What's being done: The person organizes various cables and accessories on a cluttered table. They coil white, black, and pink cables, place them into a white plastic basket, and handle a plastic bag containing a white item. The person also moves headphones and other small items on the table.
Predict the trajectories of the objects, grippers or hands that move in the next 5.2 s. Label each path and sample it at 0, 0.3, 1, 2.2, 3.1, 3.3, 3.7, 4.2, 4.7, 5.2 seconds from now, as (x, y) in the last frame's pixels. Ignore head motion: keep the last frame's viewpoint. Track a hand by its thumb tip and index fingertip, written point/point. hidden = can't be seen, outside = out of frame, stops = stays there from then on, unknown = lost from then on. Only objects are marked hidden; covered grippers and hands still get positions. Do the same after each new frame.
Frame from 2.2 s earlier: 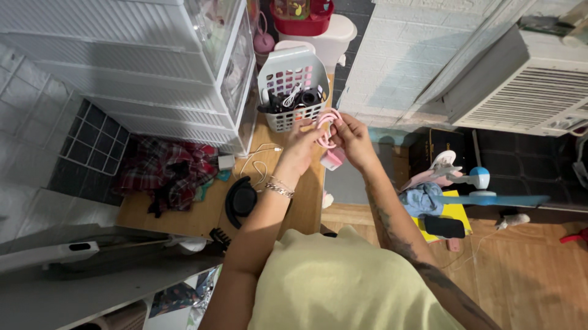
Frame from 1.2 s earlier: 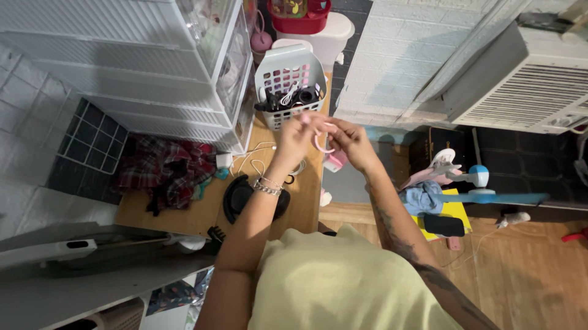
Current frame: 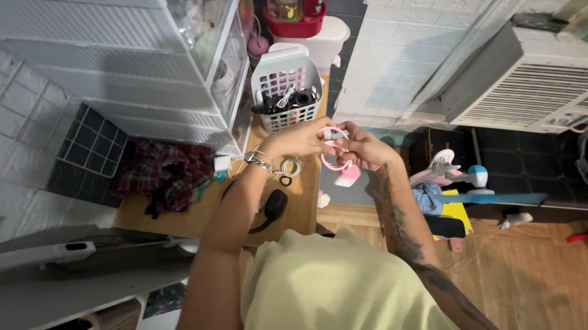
pink cable with charger plug: (335, 149) (335, 146) (331, 116) (318, 139) (330, 117) (333, 115) (336, 122) (340, 119) (325, 127) (318, 133)
left hand: (333, 142)/(335, 132) (331, 129)/(330, 130) (322, 114)/(316, 112) (313, 113)/(315, 114) (329, 127)/(322, 98) (323, 125)/(322, 104) (319, 133)/(324, 119) (304, 147)/(305, 145) (318, 143)/(318, 126) (312, 141)/(317, 132)
right hand: (338, 139)/(333, 133) (347, 132)/(338, 125) (340, 127)/(331, 120) (324, 140)/(319, 134) (335, 127)/(338, 123) (335, 125)/(338, 127) (344, 124)/(348, 125) (347, 119)/(345, 124) (331, 128)/(326, 128) (324, 132)/(319, 129)

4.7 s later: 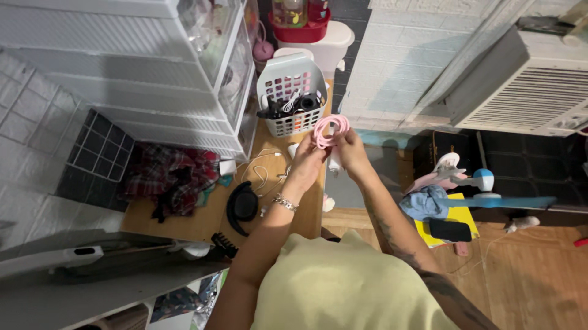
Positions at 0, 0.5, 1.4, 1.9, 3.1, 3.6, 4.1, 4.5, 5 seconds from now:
pink cable with charger plug: (331, 131) (324, 137) (331, 138) (327, 146) (322, 135) (317, 147) (312, 173) (314, 155) (320, 154)
left hand: (323, 147)/(323, 131) (317, 145)/(322, 136) (325, 146)/(334, 134) (325, 145)/(328, 131) (315, 137)/(309, 130) (320, 151)/(316, 122) (327, 149)/(324, 143) (309, 132)/(314, 137) (315, 149)/(314, 143)
right hand: (336, 133)/(332, 132) (329, 136)/(324, 133) (333, 141)/(326, 140) (332, 147)/(326, 148) (329, 138)/(330, 134) (324, 148)/(325, 144) (317, 161)/(315, 159) (327, 150)/(317, 152) (330, 148)/(322, 150)

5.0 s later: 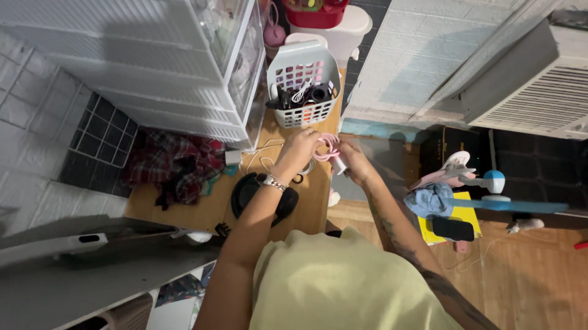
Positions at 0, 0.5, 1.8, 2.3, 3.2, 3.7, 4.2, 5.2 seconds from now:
pink cable with charger plug: (326, 148) (323, 143) (312, 89) (294, 76) (295, 97) (302, 99) (292, 91) (292, 91)
left hand: (321, 143)/(320, 136) (309, 134)/(314, 128) (305, 87)/(303, 79) (288, 80)/(281, 73) (289, 100)/(285, 94) (296, 103)/(293, 102) (266, 137)/(274, 128) (253, 183)/(246, 172)
right hand: (337, 143)/(328, 144) (331, 152)/(330, 157) (319, 91)/(320, 92) (298, 79)/(301, 74) (310, 96)/(293, 82) (312, 93)/(306, 77) (311, 120)/(300, 115) (314, 125)/(294, 129)

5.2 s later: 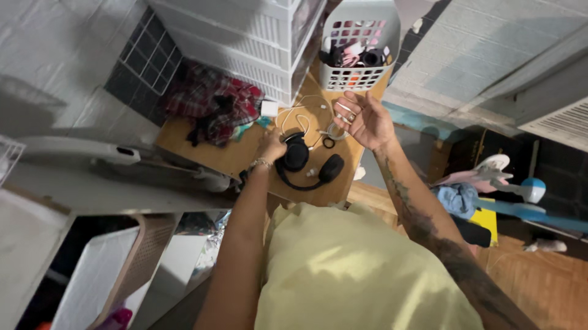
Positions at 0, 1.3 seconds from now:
loose white charging cable: (296, 119) (358, 44)
left hand: (283, 144)/(278, 133) (337, 20)/(346, 18)
right hand: (371, 93)/(348, 94) (340, 108)/(333, 112)

